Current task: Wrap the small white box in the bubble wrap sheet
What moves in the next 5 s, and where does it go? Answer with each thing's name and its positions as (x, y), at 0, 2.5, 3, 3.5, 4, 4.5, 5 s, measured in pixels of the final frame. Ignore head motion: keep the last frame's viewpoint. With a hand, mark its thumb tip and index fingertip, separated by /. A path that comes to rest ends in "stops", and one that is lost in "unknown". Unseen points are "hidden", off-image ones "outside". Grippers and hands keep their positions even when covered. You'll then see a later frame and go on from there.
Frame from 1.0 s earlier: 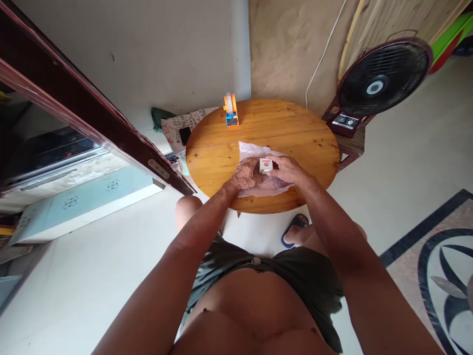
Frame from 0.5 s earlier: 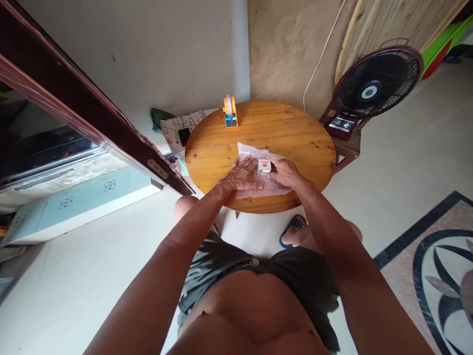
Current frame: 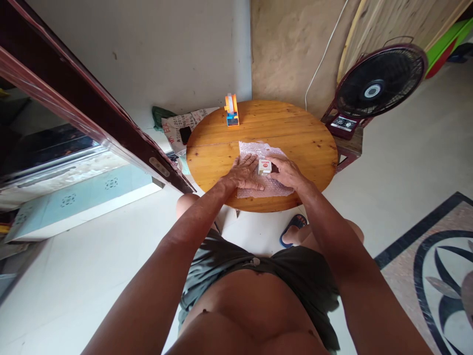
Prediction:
bubble wrap sheet: (263, 174) (262, 160) (259, 157) (260, 158) (263, 158) stops
left hand: (264, 190)/(261, 159) (260, 162)/(256, 164) unknown
right hand: (269, 175)/(264, 157) (272, 162)/(274, 166) (273, 162)/(272, 165) (274, 161)/(274, 162) (280, 161)/(292, 149) (279, 167)/(284, 169) (278, 161)/(280, 164)

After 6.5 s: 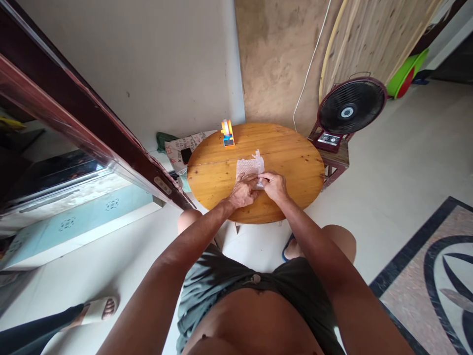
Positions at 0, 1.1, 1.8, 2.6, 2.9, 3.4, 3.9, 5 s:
bubble wrap sheet: (251, 171) (250, 173) (251, 172) (252, 171) (254, 169) (259, 168) stops
left hand: (256, 194)/(264, 182) (244, 183)/(239, 183) (250, 180)/(241, 177) (250, 179)/(238, 173) (250, 175)/(250, 181) (255, 174)/(256, 177) (256, 177)/(261, 180) (259, 181)/(262, 178)
right hand: (262, 179)/(256, 178) (260, 181)/(255, 180) (261, 181)/(255, 180) (261, 182)/(255, 181) (261, 182)/(254, 181) (260, 182)/(254, 182) (261, 183)/(256, 183) (262, 163)/(258, 164)

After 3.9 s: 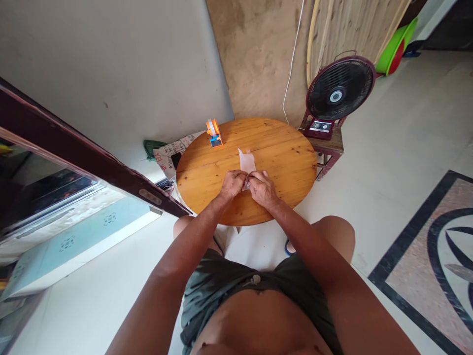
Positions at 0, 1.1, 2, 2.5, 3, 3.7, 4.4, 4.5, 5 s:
bubble wrap sheet: (247, 166) (248, 168) (249, 172) (250, 173) (251, 173) (249, 171) (249, 176) (250, 179) (248, 181)
left hand: (244, 176)/(250, 179) (248, 181)/(251, 177) (248, 181)/(251, 177) (248, 181)/(250, 177) (248, 181)/(250, 177) (249, 181)/(251, 178) (251, 185)/(251, 179) (250, 185)/(251, 178) (246, 189)/(246, 173)
right hand: (250, 182)/(245, 183) (249, 161)/(246, 162) (253, 145)/(253, 146) (246, 155)/(251, 148) (245, 166)/(249, 161) (241, 159)/(248, 158) (244, 170)/(252, 168) (245, 174)/(252, 174) (251, 184)/(249, 187)

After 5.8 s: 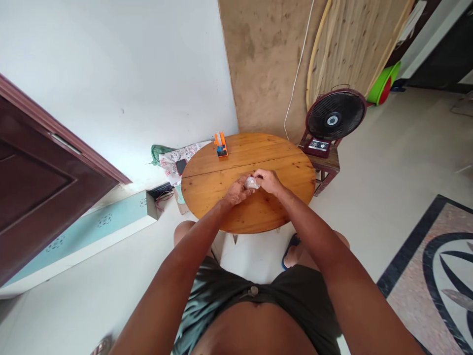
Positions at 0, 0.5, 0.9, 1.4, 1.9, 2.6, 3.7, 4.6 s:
left hand: (254, 189)/(253, 176) (252, 187)/(253, 177) (251, 187)/(252, 178) (249, 188)/(252, 179) (250, 187)/(252, 180) (252, 186)/(251, 179) (251, 193)/(246, 170) (250, 189)/(250, 176)

